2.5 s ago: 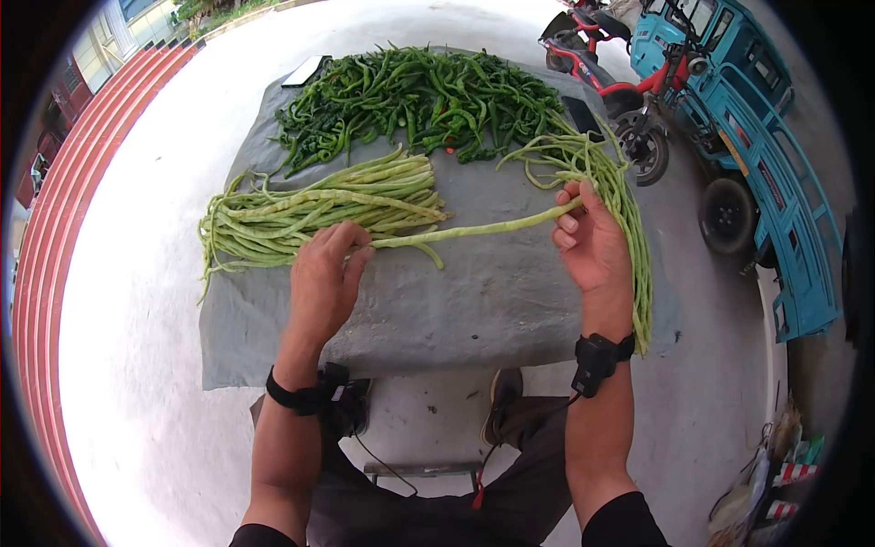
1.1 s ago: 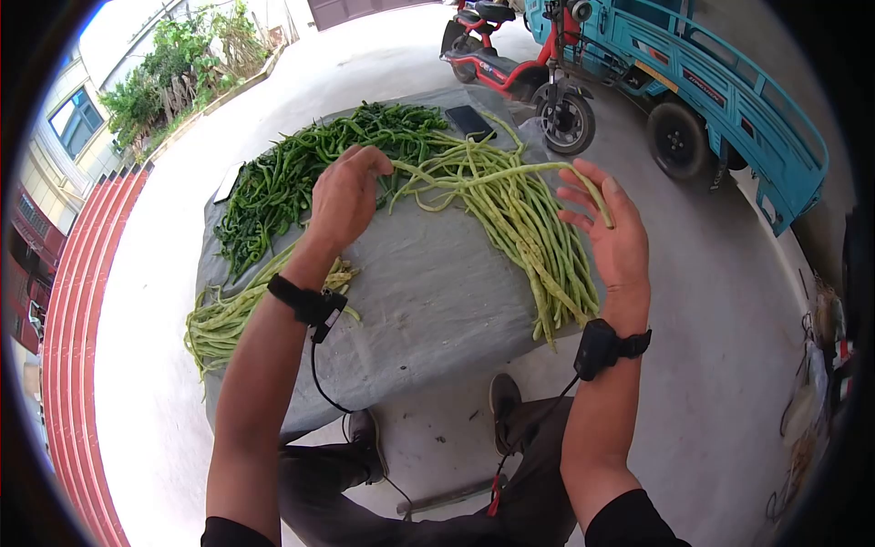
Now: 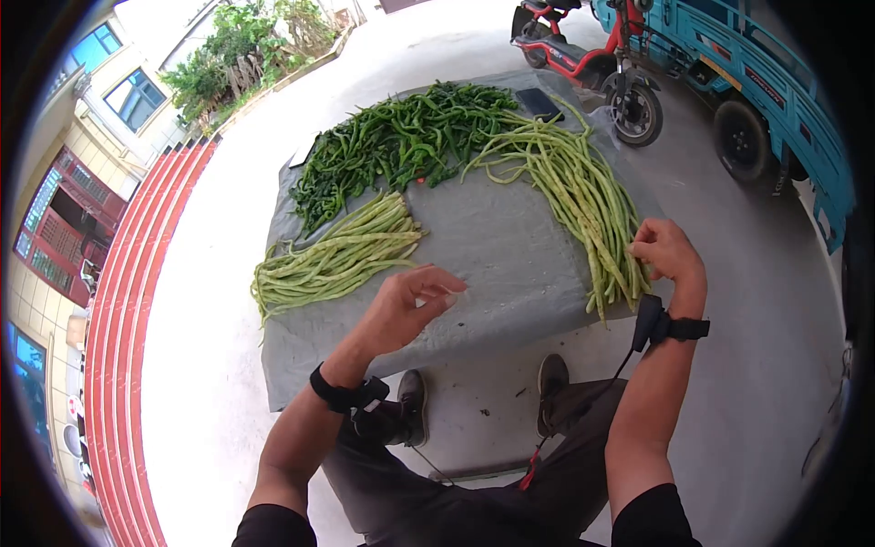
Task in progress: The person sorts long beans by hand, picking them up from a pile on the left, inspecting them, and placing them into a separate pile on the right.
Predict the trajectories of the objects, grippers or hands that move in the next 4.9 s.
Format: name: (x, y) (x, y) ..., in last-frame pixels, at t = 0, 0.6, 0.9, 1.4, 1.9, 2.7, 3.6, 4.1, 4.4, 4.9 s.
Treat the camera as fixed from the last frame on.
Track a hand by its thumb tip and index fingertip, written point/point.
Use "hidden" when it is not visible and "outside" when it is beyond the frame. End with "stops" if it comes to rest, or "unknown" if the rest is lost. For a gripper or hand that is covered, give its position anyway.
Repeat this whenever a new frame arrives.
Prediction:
thick yellowish long bean: hidden hidden hidden hidden (293, 258) (318, 246) (314, 274) (329, 273) (327, 273) (325, 279)
left hand: (451, 300)/(461, 291) (327, 370)/(332, 363) (320, 377)/(333, 371) (364, 330)/(374, 326) (345, 260)/(349, 258) (342, 265)/(348, 261) (391, 253)/(391, 246) (401, 255)/(399, 247) (397, 256)/(394, 246) (392, 257)/(386, 249)
right hand: (635, 249)/(643, 247) (526, 243)/(537, 233) (490, 271)/(499, 260) (462, 341)/(469, 332) (406, 259)/(411, 253) (411, 236)/(409, 231) (414, 239)/(415, 230) (419, 235)/(422, 234) (419, 235)/(423, 233) (412, 236)/(413, 231)

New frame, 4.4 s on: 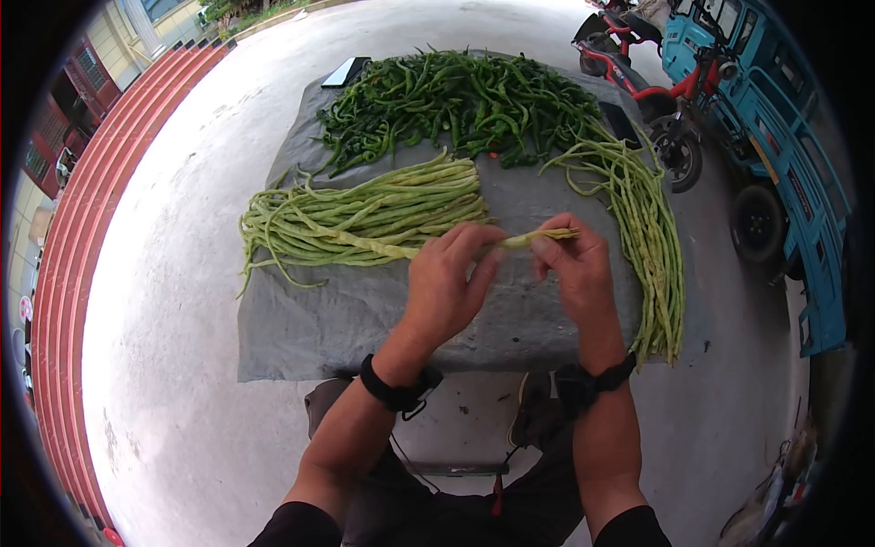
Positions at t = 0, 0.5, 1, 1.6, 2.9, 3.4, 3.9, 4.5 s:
thick yellowish long bean: (405, 252) (397, 259) (396, 270) (402, 275) (468, 264) (473, 264) (487, 262) (478, 290)
left hand: (495, 252)/(496, 239) (487, 252)/(484, 239) (490, 258)/(484, 242) (490, 259)/(485, 249) (487, 266)/(483, 250) (492, 270)/(485, 256) (497, 272)/(490, 263) (492, 254)/(501, 268)
right hand: (535, 238)/(536, 236) (526, 237)/(523, 229) (546, 230)/(539, 225) (520, 242)/(515, 236) (522, 240)/(517, 238) (524, 239)/(522, 243) (520, 239)/(517, 244) (507, 254)/(504, 252)

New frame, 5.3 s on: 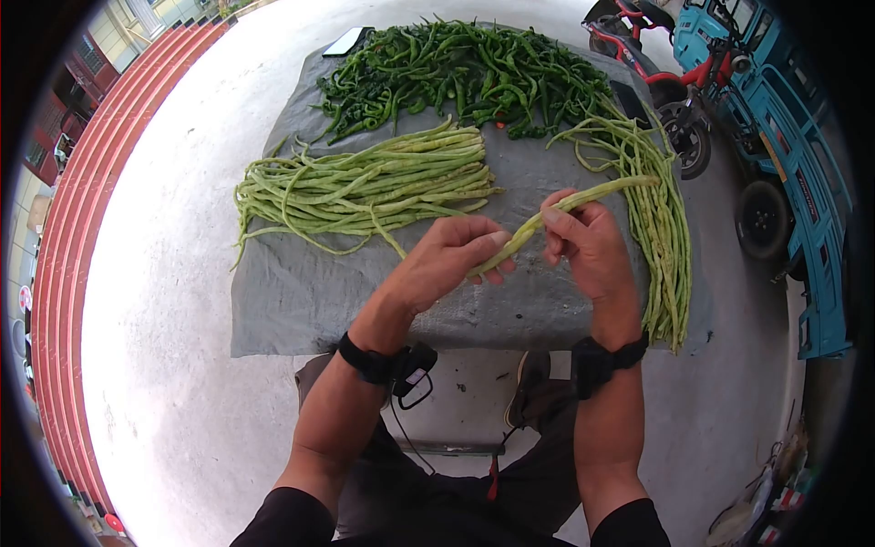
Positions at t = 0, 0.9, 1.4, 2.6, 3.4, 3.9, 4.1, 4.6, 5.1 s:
thick yellowish long bean: (492, 261) (516, 254) (513, 257) (519, 257) (522, 261) (523, 262) (521, 263) (526, 269) (528, 268)
left hand: (506, 237)/(509, 250) (509, 257)/(510, 263) (503, 242)/(510, 259) (502, 259)/(510, 260) (505, 266)/(511, 267) (499, 275)/(503, 270) (501, 274)/(502, 268) (500, 268)/(506, 271) (501, 284)/(498, 285)
right hand: (549, 210)/(545, 209) (568, 204)/(562, 204) (584, 201)/(575, 200) (608, 191)/(600, 190) (622, 191)/(613, 187) (628, 190)/(621, 187) (630, 190)/(623, 187) (641, 190)/(634, 185) (647, 190)/(640, 187)

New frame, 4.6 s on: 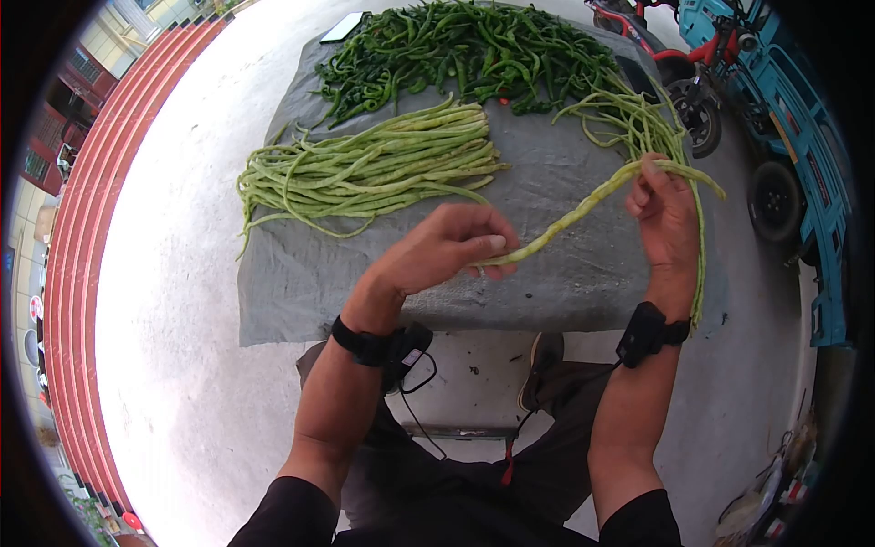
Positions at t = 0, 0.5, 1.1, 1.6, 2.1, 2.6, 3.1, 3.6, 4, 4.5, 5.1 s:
thick yellowish long bean: (533, 246) (537, 245) (539, 222) (547, 208) (614, 181) (665, 185) (690, 191) (674, 214) (640, 200) stops
left hand: (506, 245)/(512, 248) (507, 262)/(504, 263) (477, 244)/(479, 238) (461, 231)/(456, 229) (438, 216)/(435, 205) (491, 208)/(496, 205) (579, 154)/(590, 128) (565, 260)/(575, 241) (511, 262)/(517, 251) (422, 211)/(416, 186) (398, 198)/(397, 186)
right hand: (651, 162)/(643, 157) (657, 162)/(650, 159) (670, 164)/(664, 158) (668, 162)/(661, 157) (674, 167)/(668, 168) (706, 183)/(693, 173) (683, 236)/(674, 209) (670, 264)/(654, 245) (643, 243)/(647, 225) (571, 217)/(573, 201) (563, 211)/(566, 194)

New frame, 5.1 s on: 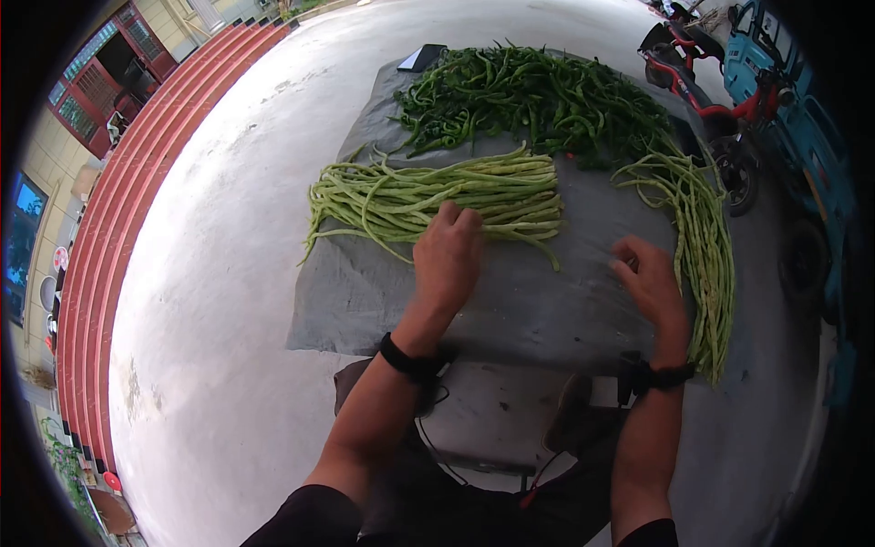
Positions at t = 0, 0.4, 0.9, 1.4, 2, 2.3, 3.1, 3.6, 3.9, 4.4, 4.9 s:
curved pale long bean: (440, 222) (451, 220) (460, 230) (622, 214) (682, 251) (684, 254) (678, 250) (675, 246) (692, 220) hidden hidden
left hand: (475, 236)/(476, 225) (495, 240)/(495, 230) (527, 262)/(537, 244) (547, 283)/(559, 272) (555, 301)/(562, 298) (558, 302)/(563, 299) (557, 321)/(560, 315) (555, 321)/(557, 316) (556, 323)/(557, 317) (541, 313)/(543, 306) (541, 308)/(544, 299)
right hand: (616, 265)/(620, 250) (598, 250)/(604, 223) (568, 261)/(572, 242) (701, 223)/(700, 233) (693, 295)/(702, 302) (692, 303)/(705, 304) (629, 262)/(625, 248) (632, 252)/(622, 240) (654, 221)/(664, 186) (560, 269)/(557, 253) (543, 268)/(543, 256)

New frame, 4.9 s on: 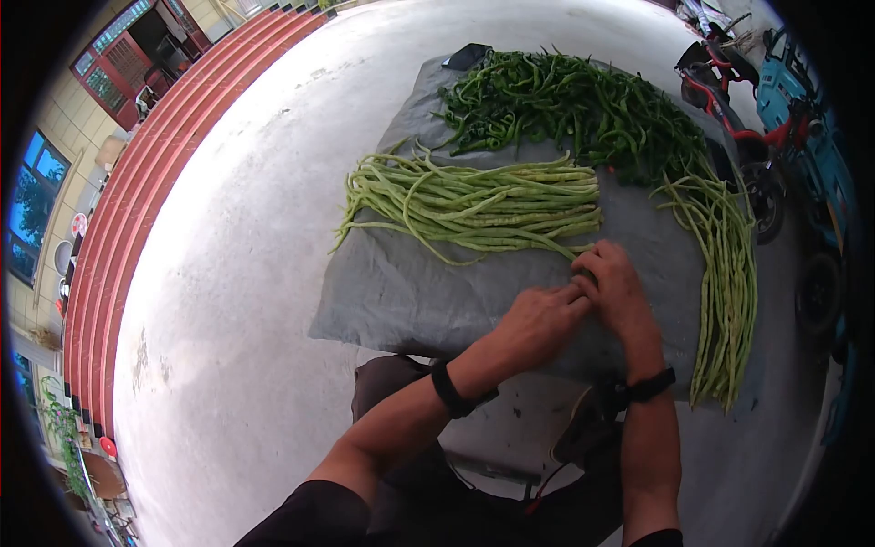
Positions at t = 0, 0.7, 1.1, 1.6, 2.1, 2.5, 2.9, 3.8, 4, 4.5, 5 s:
slender green long bean: (472, 242) (516, 266) (515, 279) (556, 281) (723, 184) (732, 215) (731, 243) (723, 232) hidden hidden hidden
thin green long bean: hidden hidden hidden hidden hidden hidden hidden hidden hidden (448, 213) (467, 174)
left hand: (576, 320)/(580, 312) (563, 312)/(563, 298) (569, 312)/(565, 299) (576, 318)/(571, 307) (580, 325)/(578, 308) (583, 329)/(582, 311) (583, 329)/(581, 312) (565, 304)/(565, 288) (554, 287)/(552, 271) (467, 217)/(458, 198) (486, 198)/(473, 181)
right hand: (580, 280)/(581, 268) (661, 282)/(660, 268) (648, 310)/(648, 298) (684, 303)/(684, 299) (766, 267)/(761, 269) (733, 308)/(733, 319) (726, 327)/(735, 337) (706, 309)/(718, 308) (674, 299)/(686, 292) (655, 292)/(668, 280) (654, 291)/(666, 281)

